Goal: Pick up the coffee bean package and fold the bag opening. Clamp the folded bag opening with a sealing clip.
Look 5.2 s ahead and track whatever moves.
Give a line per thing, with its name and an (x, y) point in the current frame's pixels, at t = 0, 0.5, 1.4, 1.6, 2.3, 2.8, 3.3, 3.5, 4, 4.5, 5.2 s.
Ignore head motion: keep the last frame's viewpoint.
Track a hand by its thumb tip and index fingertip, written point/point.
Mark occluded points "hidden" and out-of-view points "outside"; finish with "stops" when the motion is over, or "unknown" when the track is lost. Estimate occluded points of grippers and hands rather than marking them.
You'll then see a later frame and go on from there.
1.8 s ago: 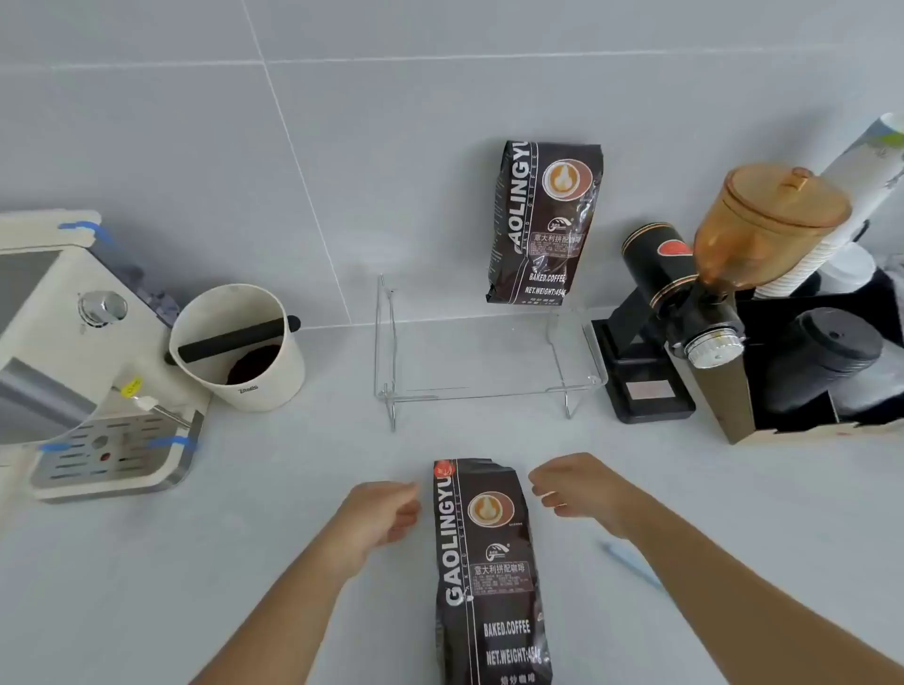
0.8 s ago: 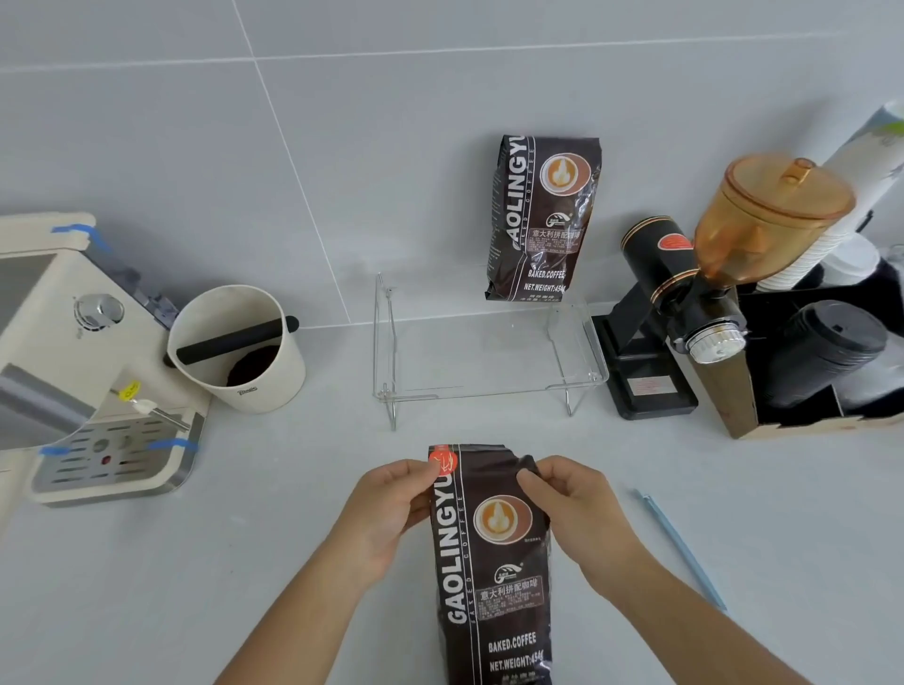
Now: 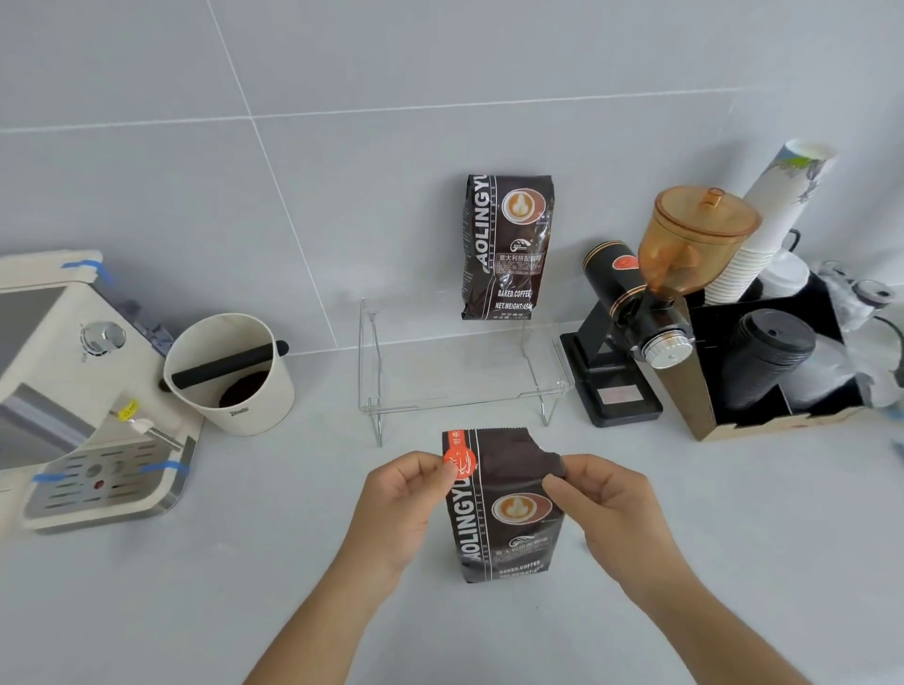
dark brown coffee bean bag: (503, 507) (505, 505) (511, 516) (511, 518) (512, 532) (515, 527) (516, 520) (518, 520) (520, 520) (518, 518) (512, 522)
light blue sealing clip: (632, 556) (632, 556) (632, 556) (632, 556) (632, 556) (632, 556) (632, 556) (660, 559) (667, 543) (636, 471) (525, 488)
left hand: (455, 468)/(463, 481) (466, 464)/(472, 415) (473, 472)/(477, 439) (481, 502)/(491, 448) (478, 487)/(490, 478) (465, 482)/(478, 475) (462, 481)/(475, 471) (461, 481)/(475, 471) (463, 482)/(483, 473) (459, 480)/(472, 470) (454, 478)/(467, 465)
right hand: (549, 485)/(535, 477) (524, 468)/(515, 431) (530, 456)/(525, 453) (528, 460)/(521, 455) (531, 494)/(515, 488) (570, 488)/(563, 480) (686, 576)/(680, 568) (686, 588)/(686, 592) (700, 556)/(695, 566) (669, 477)/(667, 481) (569, 457)/(561, 467)

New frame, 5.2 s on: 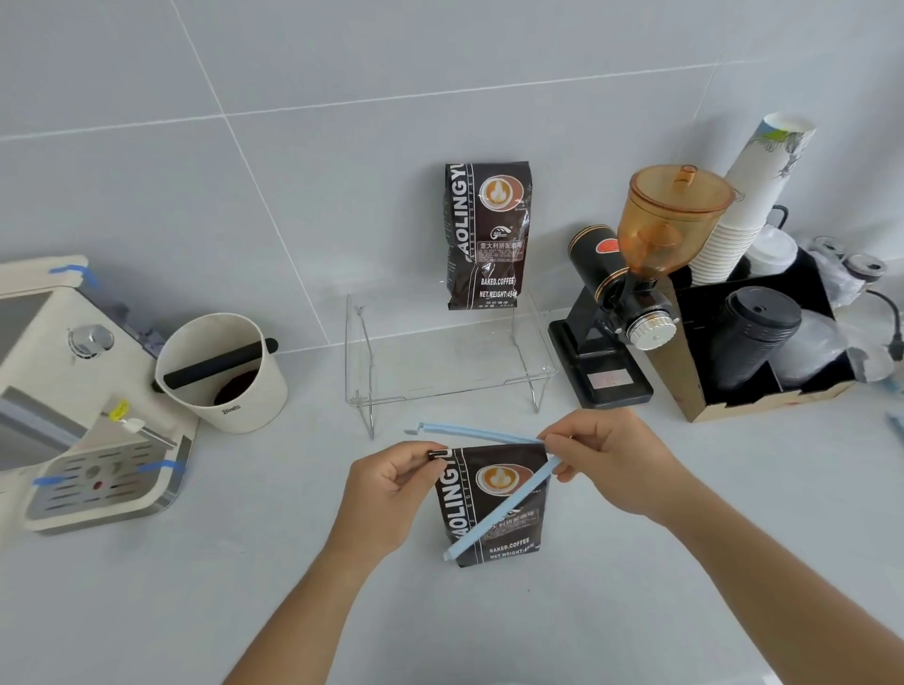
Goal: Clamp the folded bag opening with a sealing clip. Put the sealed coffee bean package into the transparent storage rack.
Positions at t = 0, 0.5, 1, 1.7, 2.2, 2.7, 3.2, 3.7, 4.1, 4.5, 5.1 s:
dark brown coffee bean bag: (493, 504) (492, 502) (489, 500) (491, 503) (490, 508) (491, 509) (491, 497) (487, 498) (441, 398) (389, 269) (381, 242)
light blue sealing clip: (494, 468) (491, 460) (479, 448) (479, 450) (480, 460) (477, 462) (478, 445) (474, 445) (414, 319) (350, 161) (351, 159)
left hand: (436, 464)/(448, 450) (436, 464)/(447, 452) (419, 458)/(422, 459) (429, 453)/(442, 433) (426, 462)/(438, 447) (434, 483)/(443, 463) (466, 533)/(446, 471) (467, 540)/(445, 485) (411, 451)/(396, 395) (365, 318)/(351, 267) (362, 273)/(357, 240)
right hand: (547, 439)/(539, 449) (546, 477)/(531, 453) (535, 463)/(530, 449) (537, 461)/(532, 451) (534, 461)/(534, 458) (535, 481)/(520, 458) (536, 523)/(522, 480) (531, 521)/(513, 482) (494, 427)/(475, 383) (444, 296)/(423, 260) (419, 270)/(398, 231)

